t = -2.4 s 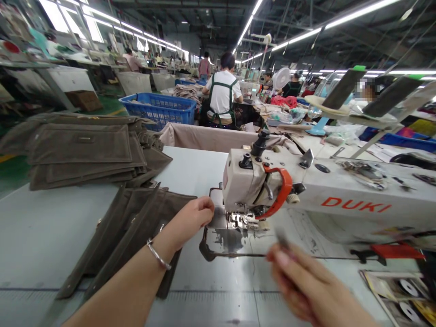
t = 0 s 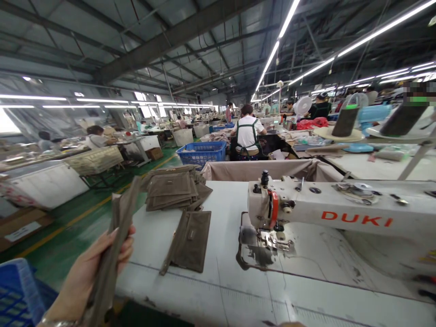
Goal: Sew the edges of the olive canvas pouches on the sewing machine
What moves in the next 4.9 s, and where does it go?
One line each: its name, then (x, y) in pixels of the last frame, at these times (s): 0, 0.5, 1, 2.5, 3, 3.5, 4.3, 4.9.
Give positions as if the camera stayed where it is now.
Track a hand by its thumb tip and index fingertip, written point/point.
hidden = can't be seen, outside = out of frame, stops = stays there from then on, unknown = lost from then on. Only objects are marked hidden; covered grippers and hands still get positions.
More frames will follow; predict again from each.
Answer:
olive canvas pouch: hidden (272, 312) (235, 286) (228, 294) (131, 269) (119, 256) stops
pink thread snips: hidden (350, 308) hidden (345, 269) stops

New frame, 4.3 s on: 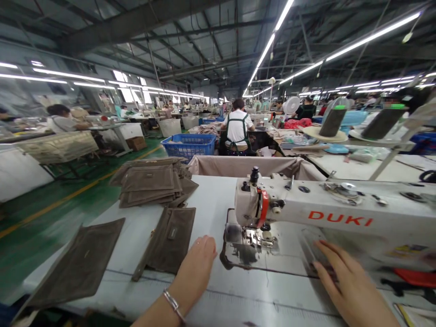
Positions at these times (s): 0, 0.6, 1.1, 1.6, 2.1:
olive canvas pouch: (168, 240) (168, 240) (168, 240) (171, 241) (192, 258)
left hand: (214, 251)/(217, 258) (209, 265)/(215, 271) (192, 298)/(200, 301) (166, 241)/(160, 232) (179, 262)/(178, 242)
right hand: (316, 269)/(314, 249) (264, 273)/(254, 257) (243, 260)/(236, 252) (282, 275)/(280, 255) (224, 293)/(218, 283)

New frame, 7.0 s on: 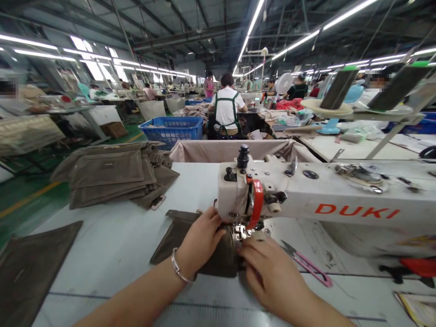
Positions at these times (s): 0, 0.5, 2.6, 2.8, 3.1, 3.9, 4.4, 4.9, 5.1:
left hand: (226, 229)/(231, 223) (225, 236)/(236, 233) (224, 242)/(237, 236) (223, 242)/(236, 237) (224, 243)/(237, 238) (225, 243)/(240, 242) (225, 243)/(241, 240) (225, 241)/(238, 239) (226, 241)/(237, 240)
right hand: (247, 260)/(236, 252) (244, 268)/(227, 255) unknown

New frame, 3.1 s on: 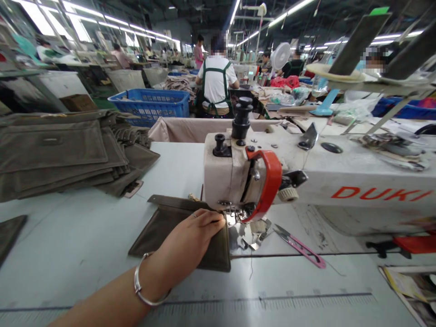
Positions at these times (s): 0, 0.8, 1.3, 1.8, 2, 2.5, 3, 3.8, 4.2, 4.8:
olive canvas pouch: (185, 233) (185, 234) (186, 235) (184, 233) (185, 233) (185, 234) (185, 234) (185, 233) (182, 230) (186, 222)
left hand: (213, 231)/(228, 225) (215, 231)/(232, 229) (215, 231)/(233, 227) (214, 230)/(229, 227) (215, 229)/(228, 227) (215, 230)/(229, 228) (215, 230)/(229, 229) (212, 254)/(231, 243) (221, 255)/(235, 244) (220, 256)/(230, 253)

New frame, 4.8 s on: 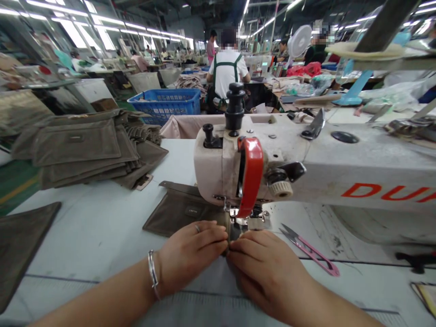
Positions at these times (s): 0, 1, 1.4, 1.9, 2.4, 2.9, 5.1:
olive canvas pouch: (188, 216) (187, 213) (189, 200) (188, 192) (188, 192) (188, 272) (197, 264)
left hand: (220, 252)/(231, 250) (222, 248)/(230, 250) (223, 233)/(228, 234) (224, 214)/(226, 217) (222, 213)/(225, 215) (222, 228)/(227, 230) outside
right hand: (239, 270)/(225, 263) (243, 265)/(222, 251) (241, 251)/(225, 236) (239, 246)/(228, 230) (239, 246)/(228, 230) (244, 249)/(228, 235) outside

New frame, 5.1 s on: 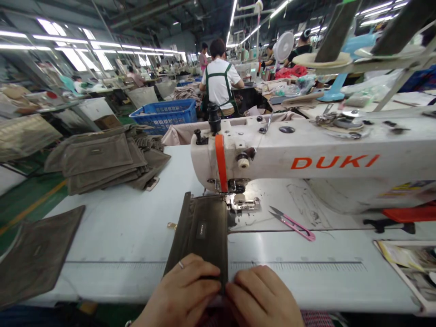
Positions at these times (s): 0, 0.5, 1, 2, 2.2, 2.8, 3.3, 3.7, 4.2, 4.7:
olive canvas pouch: (201, 241) (201, 226) (202, 214) (201, 183) (200, 180) (194, 187) (190, 230) (189, 234) stops

